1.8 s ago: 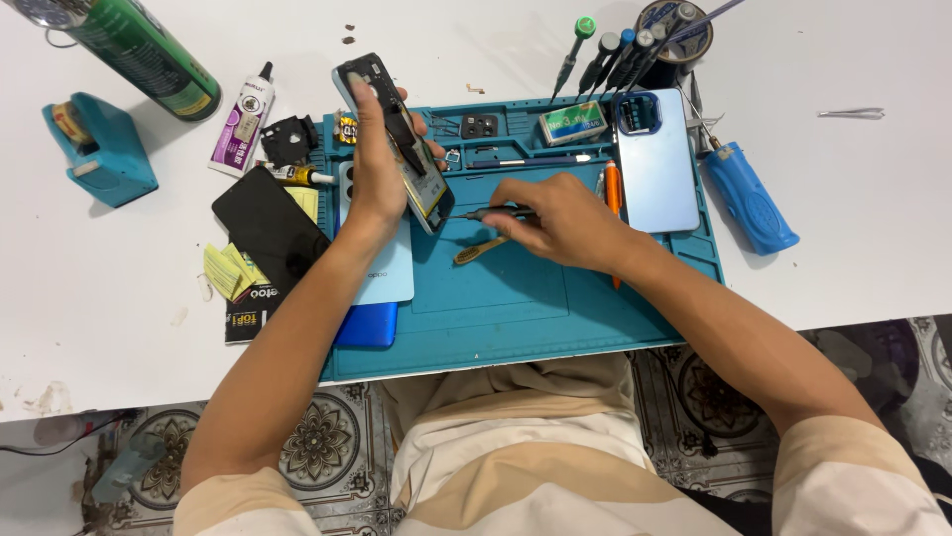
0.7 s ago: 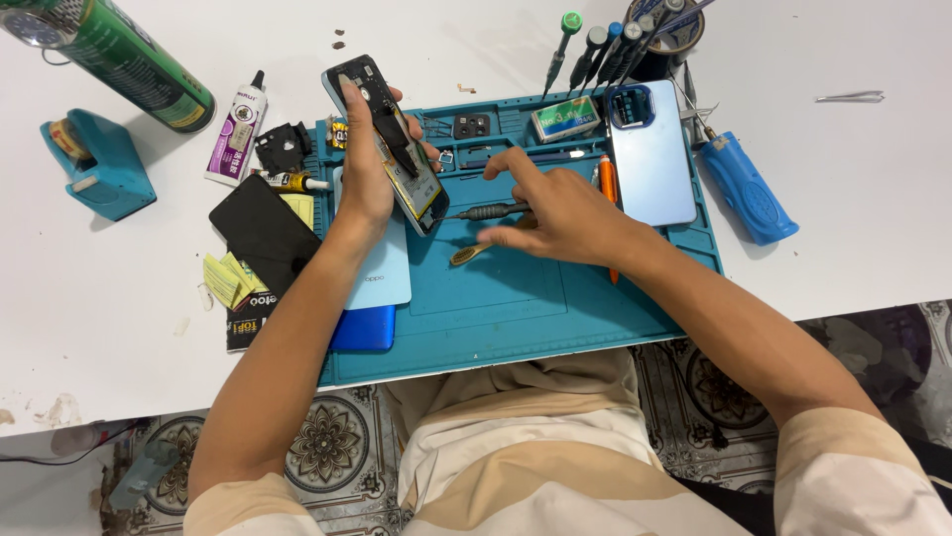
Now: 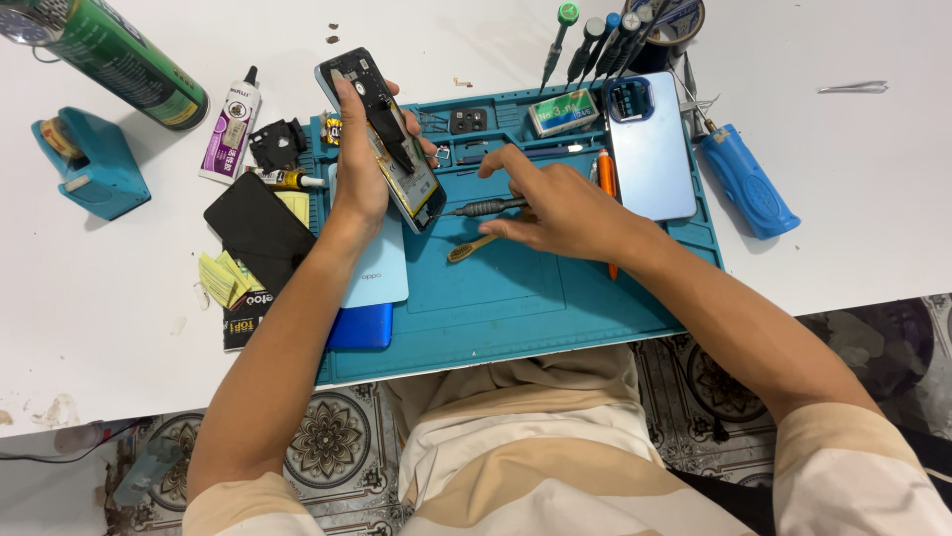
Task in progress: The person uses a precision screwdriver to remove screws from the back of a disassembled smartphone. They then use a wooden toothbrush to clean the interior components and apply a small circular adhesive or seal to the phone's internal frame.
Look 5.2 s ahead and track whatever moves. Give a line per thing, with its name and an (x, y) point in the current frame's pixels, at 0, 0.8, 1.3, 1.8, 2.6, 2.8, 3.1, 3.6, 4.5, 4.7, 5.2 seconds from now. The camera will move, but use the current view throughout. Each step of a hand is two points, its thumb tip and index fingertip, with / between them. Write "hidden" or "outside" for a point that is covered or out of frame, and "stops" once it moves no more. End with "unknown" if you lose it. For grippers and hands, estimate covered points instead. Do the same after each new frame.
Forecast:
opened smartphone with exposed battery: (385, 141) (386, 141) (388, 142) (388, 141) (388, 141) (393, 145) (424, 150) (434, 149) (421, 140) (407, 140) (404, 137)
dark gray precision screwdriver: (506, 205) (510, 204) (508, 205) (510, 205) (516, 191) (514, 185) (519, 220) (521, 214) (525, 191) (517, 198) (520, 198)
left hand: (338, 75)/(403, 83) (335, 76)/(402, 83) (340, 77)/(403, 84) (341, 80)/(403, 83) (338, 78)/(402, 81) (344, 85)/(404, 82) (380, 99)/(426, 91) (390, 102)/(432, 99) (392, 98)/(425, 83) (362, 83)/(405, 78) (364, 79)/(410, 69)
right hand: (488, 235)/(485, 178) (491, 229)/(481, 184) (489, 227)/(493, 208) (490, 226)/(493, 210) (493, 206)/(496, 192) (484, 198)/(493, 181) (494, 234)/(473, 208) (498, 230)/(492, 211) (508, 218)/(509, 199) (505, 221)/(497, 197) (507, 213)/(491, 198)

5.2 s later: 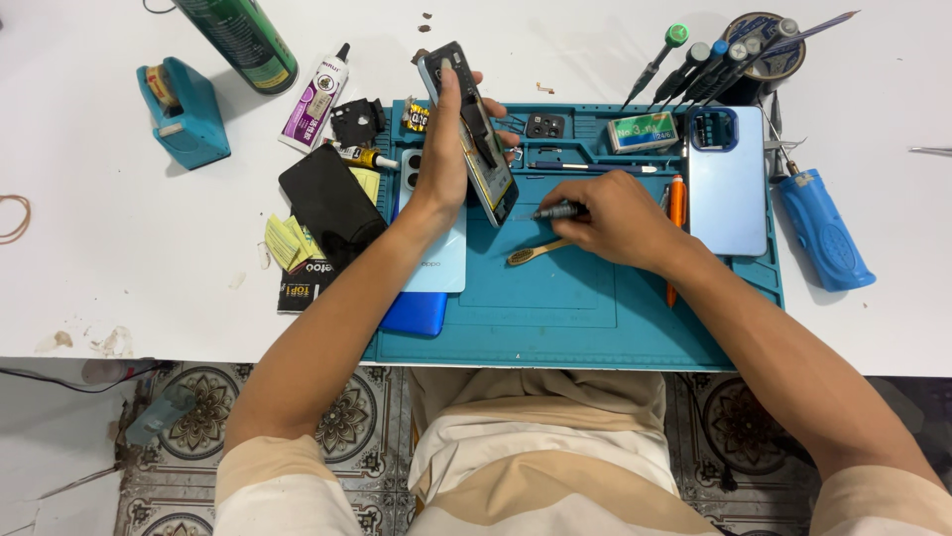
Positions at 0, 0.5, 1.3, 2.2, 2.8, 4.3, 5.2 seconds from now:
opened smartphone with exposed battery: (470, 134) (468, 128) (466, 129) (461, 135) (453, 132) (442, 127) (482, 168)
dark gray precision screwdriver: (571, 211) (565, 195) (544, 226) (551, 229) (548, 230) (555, 213) (585, 200)
left hand: (447, 72)/(486, 69) (450, 74)/(508, 65) (460, 78)/(506, 67) (418, 80)/(484, 81) (443, 83)/(469, 82) (422, 81)/(467, 82) (486, 112)/(529, 156)
right hand: (556, 224)/(542, 206) (550, 209)/(541, 181) (539, 238)/(518, 217) (535, 231)/(538, 221) (535, 252)/(534, 223) (539, 228)/(537, 213) (570, 206)/(580, 203)

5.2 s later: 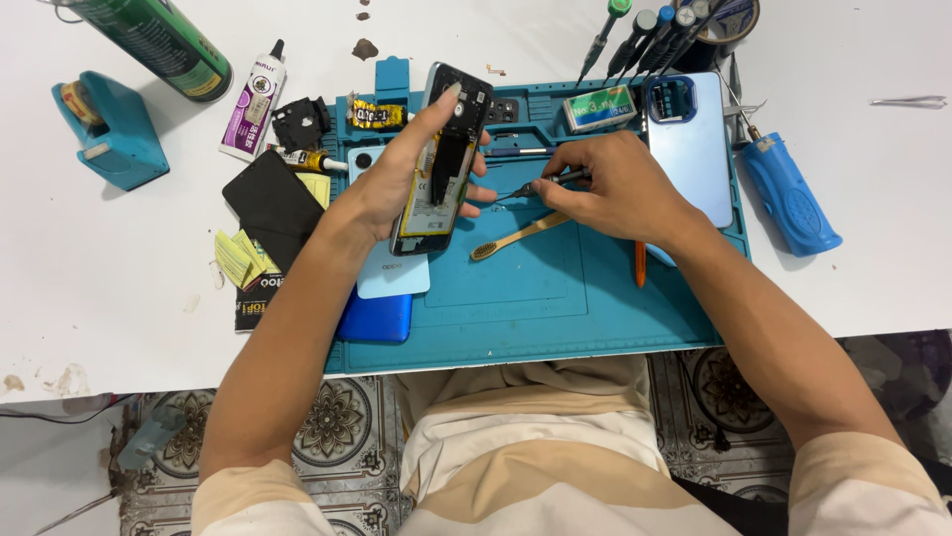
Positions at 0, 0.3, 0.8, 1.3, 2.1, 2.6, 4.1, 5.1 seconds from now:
opened smartphone with exposed battery: (443, 159) (443, 162) (444, 157) (444, 161) (444, 157) (424, 132) (410, 124) (436, 138)
dark gray precision screwdriver: (553, 182) (554, 180) (553, 179) (561, 176) (561, 170) (567, 149) (502, 229) (516, 232)
left hand: (438, 101)/(492, 141) (446, 106)/(493, 145) (440, 102)/(493, 139) (451, 106)/(494, 146) (452, 101)/(496, 140) (400, 77)/(471, 99) (334, 78)/(442, 77) (377, 74)/(458, 99)
right hand: (538, 189)/(550, 185) (543, 186)/(552, 178) (540, 186)/(551, 182) (555, 181)/(562, 173) (555, 175)/(562, 169) (558, 148)/(560, 149) (490, 245)/(486, 220) (521, 238)/(484, 223)

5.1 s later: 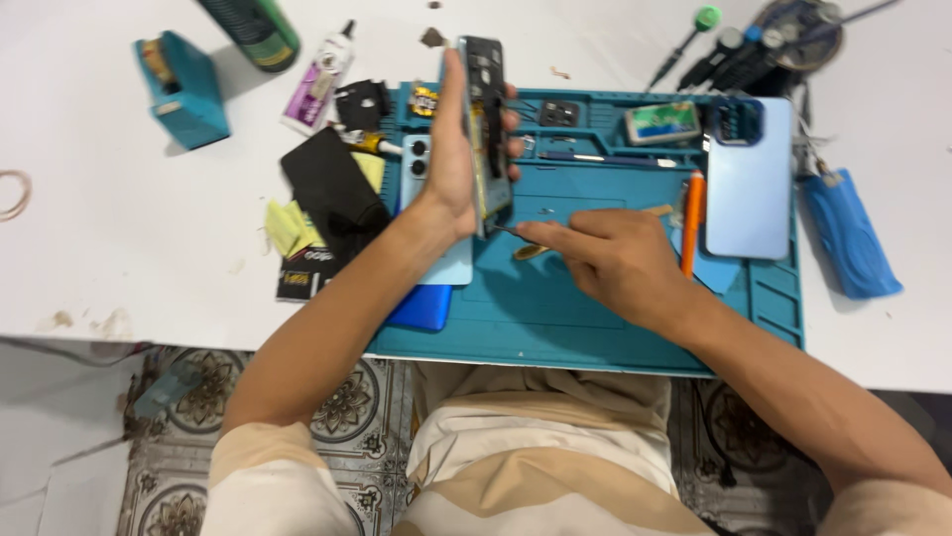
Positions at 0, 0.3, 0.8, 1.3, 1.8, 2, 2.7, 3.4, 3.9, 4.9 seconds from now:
opened smartphone with exposed battery: (486, 134) (492, 138) (485, 135) (480, 133) (475, 136) (473, 137) (481, 156) (507, 164) (474, 136) (494, 152)
dark gray precision screwdriver: (553, 238) (572, 229) (569, 221) (567, 222) (564, 221) (572, 207) (590, 203) (603, 222) (586, 173) (627, 107)
left hand: (439, 64)/(513, 98) (452, 68)/(518, 104) (454, 62)/(504, 107) (448, 55)/(497, 109) (439, 62)/(495, 109) (433, 60)/(492, 109) (445, 88)/(485, 115) (479, 98)/(502, 118) (430, 54)/(493, 97) (475, 53)/(556, 111)
right hand: (558, 244)/(522, 225) (574, 243)/(553, 170) (553, 244)/(559, 164) (574, 235)/(565, 160) (548, 247)/(550, 183) (557, 222)/(562, 201) (527, 250)/(579, 228) (535, 259)/(582, 240) (561, 201)/(576, 185) (633, 126)/(643, 113)

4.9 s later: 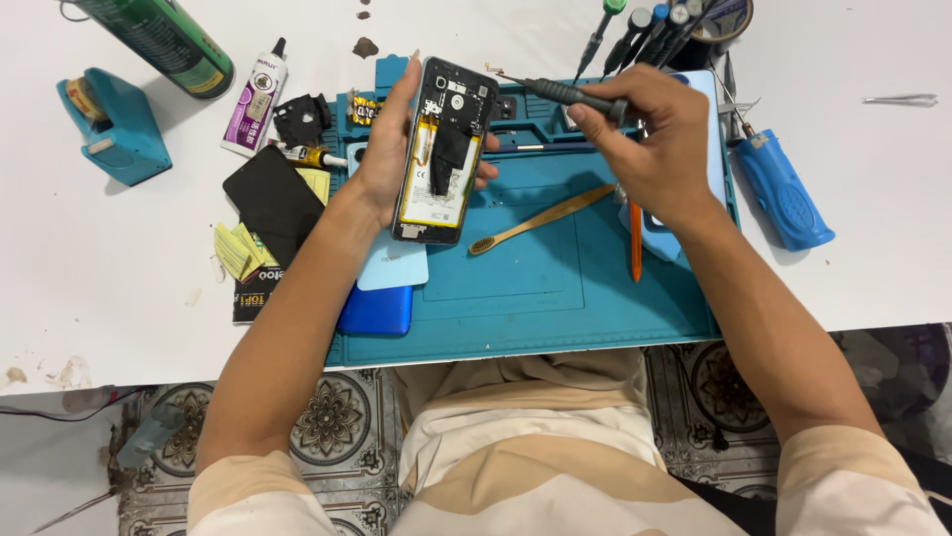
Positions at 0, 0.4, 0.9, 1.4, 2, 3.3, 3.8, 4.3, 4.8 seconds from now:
opened smartphone with exposed battery: (443, 152) (445, 156) (449, 160) (425, 147) (475, 167) (522, 252) stops
dark gray precision screwdriver: (565, 94) (636, 80) (562, 164) (605, 112) (547, 154) (582, 142) (558, 165) (518, 192) (509, 195)
wooden toothbrush: (541, 219) (541, 219) (540, 220) (585, 129) (608, 135) stops
left hand: (410, 57)/(500, 105) (420, 68)/(501, 110) (429, 76)/(500, 111) (321, 67)/(451, 34) (460, 124)/(432, 82) (481, 310)/(462, 213) (506, 272)/(495, 196) (505, 219)/(505, 205) (498, 221)/(498, 204)
right hand: (574, 112)/(582, 98) (641, 65)/(618, 78) (548, 216)/(555, 189) (586, 143)/(596, 121) (503, 261)/(534, 166) (565, 134)/(581, 131) (557, 164)/(605, 126) (522, 197)/(547, 170) (512, 200)/(531, 173)

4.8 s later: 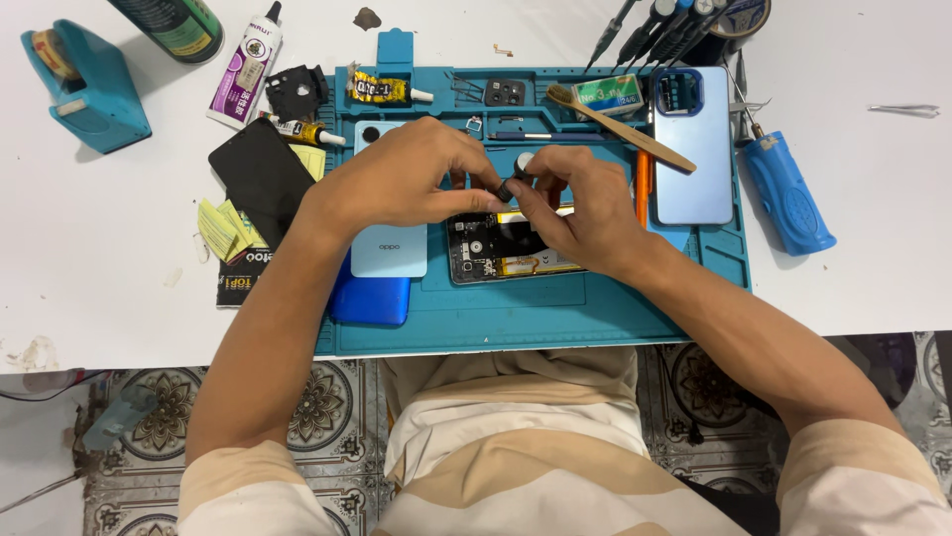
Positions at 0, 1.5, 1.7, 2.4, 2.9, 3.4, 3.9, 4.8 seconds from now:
dark gray precision screwdriver: (510, 185) (502, 197) (502, 200) (503, 195) (503, 193) (500, 193) (496, 205) (522, 177)
left hand: (497, 211)/(498, 194) (482, 247)/(489, 190) (487, 240)/(445, 187) (496, 215)/(505, 192) (494, 214)/(505, 190) (491, 216)/(499, 190) (485, 243)/(459, 191) (484, 223)/(490, 186)
right hand: (512, 191)/(534, 163) (504, 199)/(518, 179) (500, 201)/(517, 180) (506, 195)/(509, 176) (506, 192)/(510, 178) (502, 195)/(505, 175) (493, 215)/(502, 186) (524, 173)/(539, 156)

